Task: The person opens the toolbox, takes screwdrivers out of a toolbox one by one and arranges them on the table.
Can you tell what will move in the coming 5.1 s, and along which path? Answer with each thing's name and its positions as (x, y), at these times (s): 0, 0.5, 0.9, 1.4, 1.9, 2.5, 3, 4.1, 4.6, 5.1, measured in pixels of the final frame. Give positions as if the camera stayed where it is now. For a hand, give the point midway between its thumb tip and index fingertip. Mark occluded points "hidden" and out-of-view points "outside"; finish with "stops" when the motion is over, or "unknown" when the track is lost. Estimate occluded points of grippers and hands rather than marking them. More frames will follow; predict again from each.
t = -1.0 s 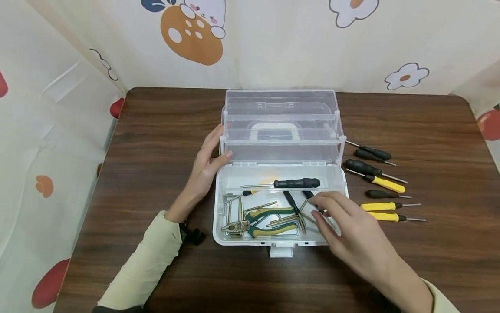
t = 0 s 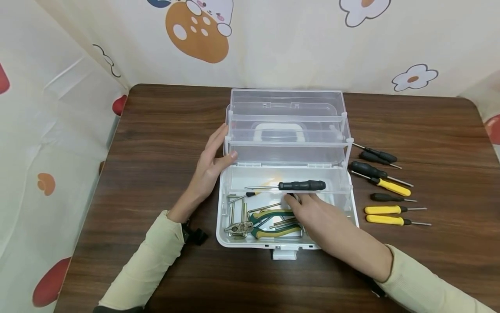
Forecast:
slim black screwdriver: (295, 199) (297, 203) (300, 208) hidden hidden (377, 199) (368, 200) (373, 201) stops
small black screwdriver: (332, 212) (332, 212) (332, 212) (332, 212) (332, 212) (332, 212) (332, 212) (332, 212) (332, 212) (321, 201)
right hand: (296, 209) (297, 213) (306, 219) (315, 219) (349, 214) (377, 199) (369, 202) (368, 205) (332, 214) (324, 210)

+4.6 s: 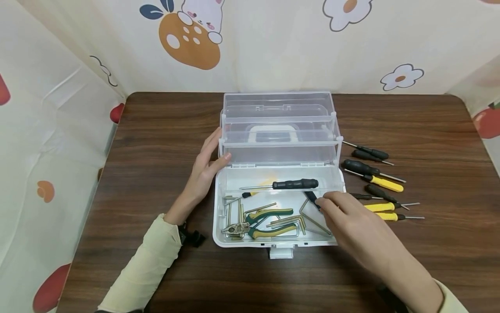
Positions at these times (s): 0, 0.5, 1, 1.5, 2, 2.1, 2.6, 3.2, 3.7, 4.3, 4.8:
small black screwdriver: (314, 201) (310, 196) hidden hidden hidden hidden (296, 211) (321, 209) (377, 178) (366, 181) (362, 182)
right hand: (323, 210) (318, 207) (316, 197) (310, 194) (309, 206) (305, 208) (287, 225) (309, 218) (372, 181) (368, 182) (365, 183)

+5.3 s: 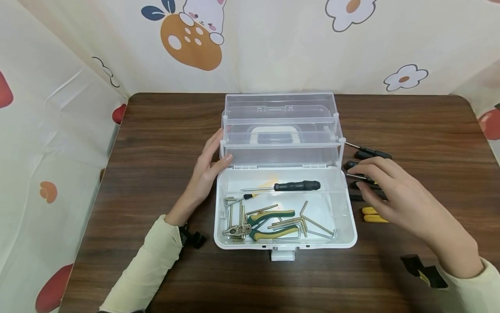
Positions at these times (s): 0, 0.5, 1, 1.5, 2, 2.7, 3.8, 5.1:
clear-lidded white plastic toolbox: (283, 176) (283, 176) (283, 176) (283, 176) (283, 176) (283, 176) (283, 176) (282, 165)
large black screwdriver: (287, 186) (287, 186) (286, 186) (291, 185) (347, 177) (399, 181) (396, 192) hidden
right hand: (356, 180) (314, 183) (296, 188) (300, 187) (359, 180) (415, 186) (401, 183) (346, 153)

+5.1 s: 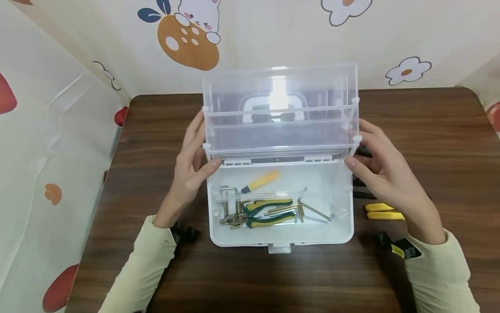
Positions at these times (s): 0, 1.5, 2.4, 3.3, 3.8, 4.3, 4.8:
clear-lidded white plastic toolbox: (280, 163) (277, 171) (280, 164) (281, 171) stops
left hand: (216, 135) (221, 140) (215, 138) (221, 141) stops
right hand: (345, 148) (329, 147) (343, 146) (335, 149) (333, 149) (332, 148) (343, 151)

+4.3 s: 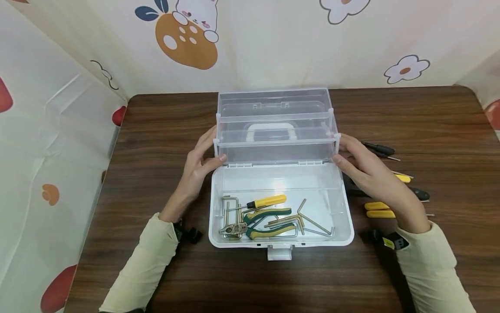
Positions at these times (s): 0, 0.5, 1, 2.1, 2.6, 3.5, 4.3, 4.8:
yellow-handled screwdriver: (261, 203) (261, 203) (261, 203) (254, 199) (253, 198) (289, 209) (385, 194) (386, 197)
right hand: (332, 147) (342, 150) (300, 186) (260, 207) (260, 205) (302, 212) (394, 197) (397, 203)

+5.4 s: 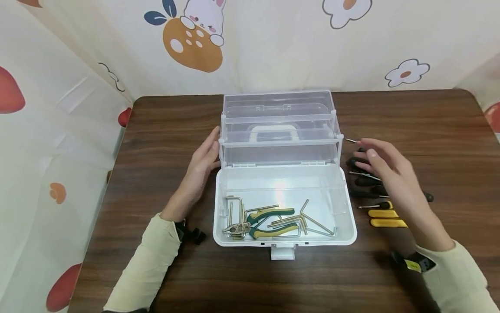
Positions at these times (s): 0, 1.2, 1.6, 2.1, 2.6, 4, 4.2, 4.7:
clear-lidded white plastic toolbox: (282, 172) (282, 174) (284, 174) (286, 180) (287, 194) (287, 188) (287, 173) (288, 173)
left hand: (218, 132) (221, 131) (216, 139) (211, 171) (202, 198) (218, 197) (219, 186) (226, 188)
right hand: (367, 147) (338, 126) (351, 136) (362, 166) unknown

